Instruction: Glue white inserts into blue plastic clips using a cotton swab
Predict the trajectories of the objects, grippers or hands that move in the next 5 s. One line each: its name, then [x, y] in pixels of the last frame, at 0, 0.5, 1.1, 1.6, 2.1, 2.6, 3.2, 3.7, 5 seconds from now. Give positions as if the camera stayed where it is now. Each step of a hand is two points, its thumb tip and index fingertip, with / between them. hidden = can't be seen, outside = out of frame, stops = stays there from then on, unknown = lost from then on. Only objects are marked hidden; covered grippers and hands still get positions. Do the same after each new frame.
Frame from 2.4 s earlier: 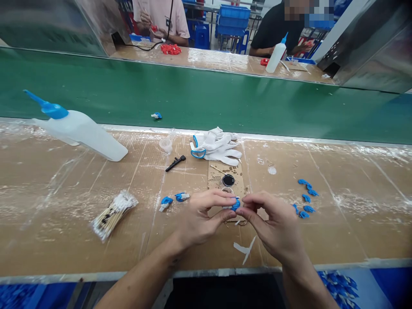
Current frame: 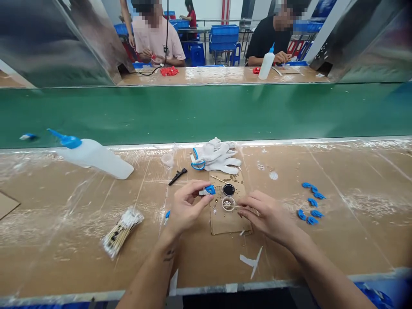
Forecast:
wooden cotton swab: [234, 206] [232, 203] [234, 201] [237, 192] [232, 195] [233, 197] [233, 206] stops
blue clip with white insert: [208, 191] [204, 189] [209, 192] [215, 197] [216, 199] [217, 201] [207, 191] [217, 203] [222, 205]
small blue plastic cover: [301, 215] [301, 215] [301, 215] [301, 215] [301, 215] hidden hidden [300, 209] [230, 207]
left hand: [213, 196]/[213, 186] [212, 195]/[210, 183] [216, 198]/[212, 191] [221, 203]/[217, 196] [223, 206]/[218, 201] [222, 207]/[219, 201] [211, 196]/[206, 187] [224, 210]/[218, 199] [231, 220]/[226, 205]
right hand: [240, 208]/[235, 206] [233, 200]/[233, 202] [237, 195]/[247, 196] [244, 187]/[255, 190] [235, 193]/[243, 196] [239, 194]/[248, 198] [274, 209]/[272, 205] [295, 210]/[297, 211] [237, 209]/[231, 211]

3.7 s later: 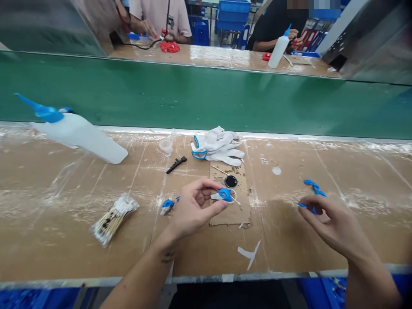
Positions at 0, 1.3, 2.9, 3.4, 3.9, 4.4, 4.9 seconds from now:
blue clip with white insert: [167, 205] [167, 205] [167, 205] [179, 198] [191, 189] [205, 181] [211, 184]
small blue plastic cover: [303, 205] [235, 200] hidden hidden hidden hidden hidden
left hand: [228, 203]/[222, 191] [236, 214]/[232, 199] unknown
right hand: [298, 207]/[300, 207] [243, 203]/[238, 205] unknown

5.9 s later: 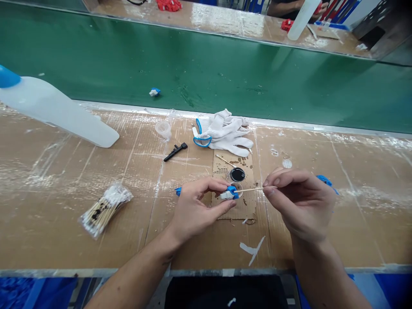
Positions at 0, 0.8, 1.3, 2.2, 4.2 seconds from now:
wooden cotton swab: [252, 190] [267, 191] [242, 193] stops
blue clip with white insert: [230, 193] [227, 193] [221, 189] [235, 200] hidden
blue clip with white insert: [154, 92] [154, 92] [154, 92] [154, 92] [193, 166]
small blue plastic cover: [321, 179] [321, 179] [321, 179] [244, 205] hidden
left hand: [235, 202]/[228, 194] [231, 201]/[225, 193] [224, 196]/[222, 183] [242, 219]/[242, 197] [201, 172]/[200, 154]
right hand: [264, 187]/[274, 190] [274, 193]/[282, 200] [321, 196]/[322, 190] [251, 210]/[250, 215] unknown

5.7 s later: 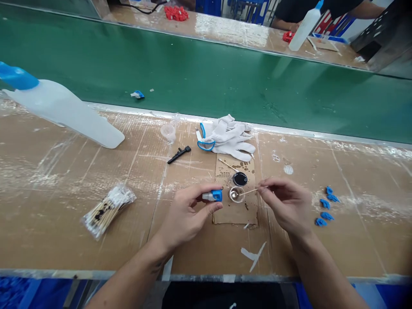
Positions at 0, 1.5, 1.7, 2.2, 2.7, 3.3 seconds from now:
wooden cotton swab: [248, 192] [258, 205] [249, 194] [243, 199] stops
blue clip with white insert: [214, 196] [227, 209] [225, 206] [214, 200] [235, 213] [263, 244]
small blue plastic cover: [324, 203] [324, 203] [324, 203] [324, 203] [313, 216] [267, 246]
left hand: [222, 203]/[222, 187] [238, 220]/[228, 206] [234, 215]/[226, 204] [222, 207]/[214, 193] [241, 223]/[241, 209] [262, 254]/[282, 263]
right hand: [257, 189]/[257, 190] [270, 206]/[274, 206] [258, 199]/[253, 201] [359, 206]/[349, 200] [316, 218]/[308, 211] [263, 248]/[269, 240]

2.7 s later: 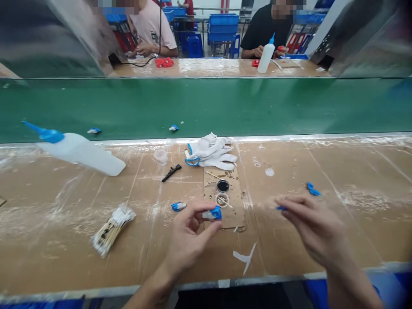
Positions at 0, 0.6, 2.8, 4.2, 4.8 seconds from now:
wooden cotton swab: [225, 203] [225, 203] [225, 203] [232, 196] [225, 202]
blue clip with white insert: [213, 214] [230, 233] hidden hidden hidden
blue clip with white insert: [174, 128] [174, 128] [192, 185] [207, 201] [207, 203]
small blue plastic cover: [281, 208] [236, 235] hidden hidden hidden
left hand: [220, 222]/[216, 209] [232, 242]/[241, 244] [192, 186]/[196, 178] [212, 207]/[212, 198] [215, 210]/[213, 201]
right hand: [284, 209]/[275, 204] [234, 237]/[235, 229] [262, 221]/[257, 209] [237, 190]/[245, 189] [230, 200]/[232, 203]

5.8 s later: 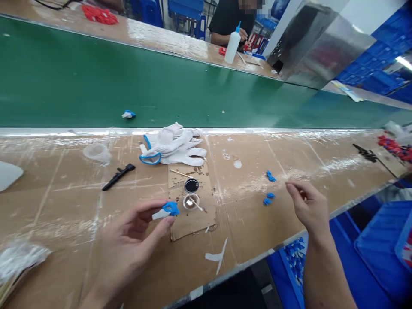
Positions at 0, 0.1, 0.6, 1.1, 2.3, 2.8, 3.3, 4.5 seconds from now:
blue clip with white insert: [167, 210] [169, 210] [203, 226] [207, 238] hidden hidden hidden hidden
blue clip with white insert: [129, 114] [129, 114] [129, 114] [129, 114] [129, 114] [171, 96] [157, 190] [191, 210]
small blue plastic cover: [270, 196] [270, 196] [245, 223] [212, 240] hidden hidden hidden hidden
left hand: [172, 216]/[167, 203] [173, 215]/[167, 202] [208, 240]/[208, 221] [212, 248]/[219, 241] [185, 104]/[184, 100] [175, 101]/[179, 93] [155, 201]/[150, 181] [183, 219]/[176, 209]
right hand: [286, 185]/[282, 184] [280, 191]/[277, 188] [253, 217]/[247, 218] [214, 241]/[209, 230] unknown

